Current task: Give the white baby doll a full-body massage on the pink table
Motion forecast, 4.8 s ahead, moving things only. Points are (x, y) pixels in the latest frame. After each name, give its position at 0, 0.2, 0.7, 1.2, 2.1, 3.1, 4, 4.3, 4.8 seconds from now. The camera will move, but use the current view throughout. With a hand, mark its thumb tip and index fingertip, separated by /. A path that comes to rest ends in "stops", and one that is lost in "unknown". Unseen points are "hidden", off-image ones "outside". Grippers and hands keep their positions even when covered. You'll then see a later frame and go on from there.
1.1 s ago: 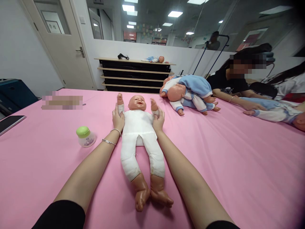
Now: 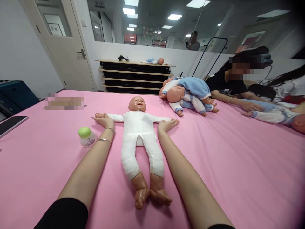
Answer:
right hand: (165, 122)/(173, 118) (165, 126)/(168, 119) (162, 217)/(166, 189) (158, 204)/(158, 190) (157, 205)/(158, 190) (158, 204)/(159, 190) (162, 127)/(161, 119) (160, 134)/(159, 126) (173, 186)/(170, 177)

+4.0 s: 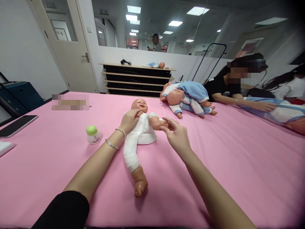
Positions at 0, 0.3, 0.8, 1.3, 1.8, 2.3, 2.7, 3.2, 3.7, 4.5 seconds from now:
left hand: (138, 115)/(142, 111) (134, 113)/(136, 109) (122, 114)/(110, 106) (134, 116)/(140, 109) (118, 115)/(114, 114) (118, 116)/(113, 114) (125, 113)/(116, 104) (125, 115)/(120, 107) (119, 114)/(110, 112) (125, 115)/(117, 107)
right hand: (162, 126)/(161, 119) (160, 133)/(159, 125) (171, 177)/(168, 170) (150, 127)/(146, 119) (167, 189)/(164, 181) (165, 193)/(162, 183) (177, 151)/(177, 142) (161, 137)/(161, 131) (168, 189)/(166, 182) (158, 136)/(158, 131)

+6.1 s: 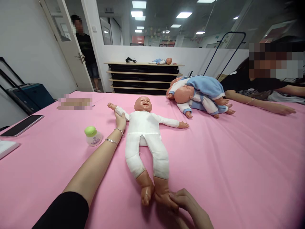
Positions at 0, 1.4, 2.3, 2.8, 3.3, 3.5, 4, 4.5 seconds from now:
left hand: (124, 113)/(116, 109) (124, 113)/(115, 107) (122, 114)/(114, 110) (134, 115)/(141, 108) (123, 116)/(117, 116) (123, 117)/(117, 118) (148, 212)/(152, 190) (146, 209)/(147, 193)
right hand: (174, 207)/(166, 202) (172, 196)/(169, 192) unknown

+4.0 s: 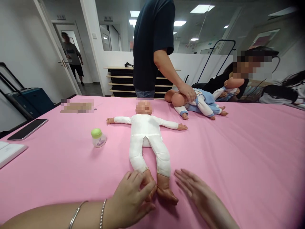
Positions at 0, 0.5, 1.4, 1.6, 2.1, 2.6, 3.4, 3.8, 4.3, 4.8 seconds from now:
left hand: (152, 205)/(155, 185) (149, 203)/(151, 188) (134, 146)/(134, 139) (132, 132)/(132, 130) (137, 181)/(140, 177) (129, 148)/(133, 143) (137, 188)/(141, 183) (132, 157)/(137, 151) (133, 145)/(138, 139) (137, 183)/(142, 178)
right hand: (186, 175)/(179, 170) (174, 122)/(168, 119) (157, 105)/(157, 102) (143, 116)/(141, 110) (177, 114)/(174, 114) (155, 108)/(156, 105) (179, 117)/(177, 117) (164, 106)/(165, 104) (160, 109)/(160, 107) (181, 114)/(178, 113)

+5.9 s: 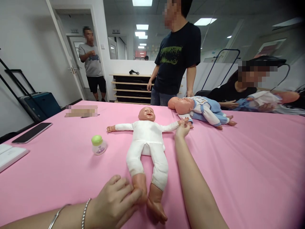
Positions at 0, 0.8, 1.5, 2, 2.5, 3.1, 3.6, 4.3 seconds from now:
left hand: (135, 200)/(142, 190) (137, 201)/(143, 190) (152, 152)/(155, 149) (182, 127)/(179, 123) (178, 127)/(177, 129) (178, 127)/(175, 131) (155, 123)/(157, 119) (113, 129)/(105, 127)
right hand: (182, 120)/(181, 119) (184, 125)/(183, 124) (176, 128)/(187, 129) (181, 129)/(183, 127) (180, 128)/(175, 128) (179, 128)/(175, 129) unknown

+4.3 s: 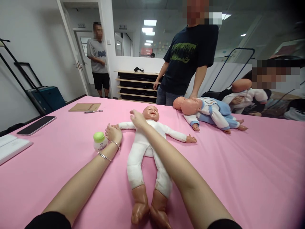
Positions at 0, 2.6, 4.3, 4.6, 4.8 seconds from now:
left hand: (116, 126)/(108, 124) outside/(205, 217) outside/(152, 211) (137, 222)/(145, 207) (124, 221)/(134, 207)

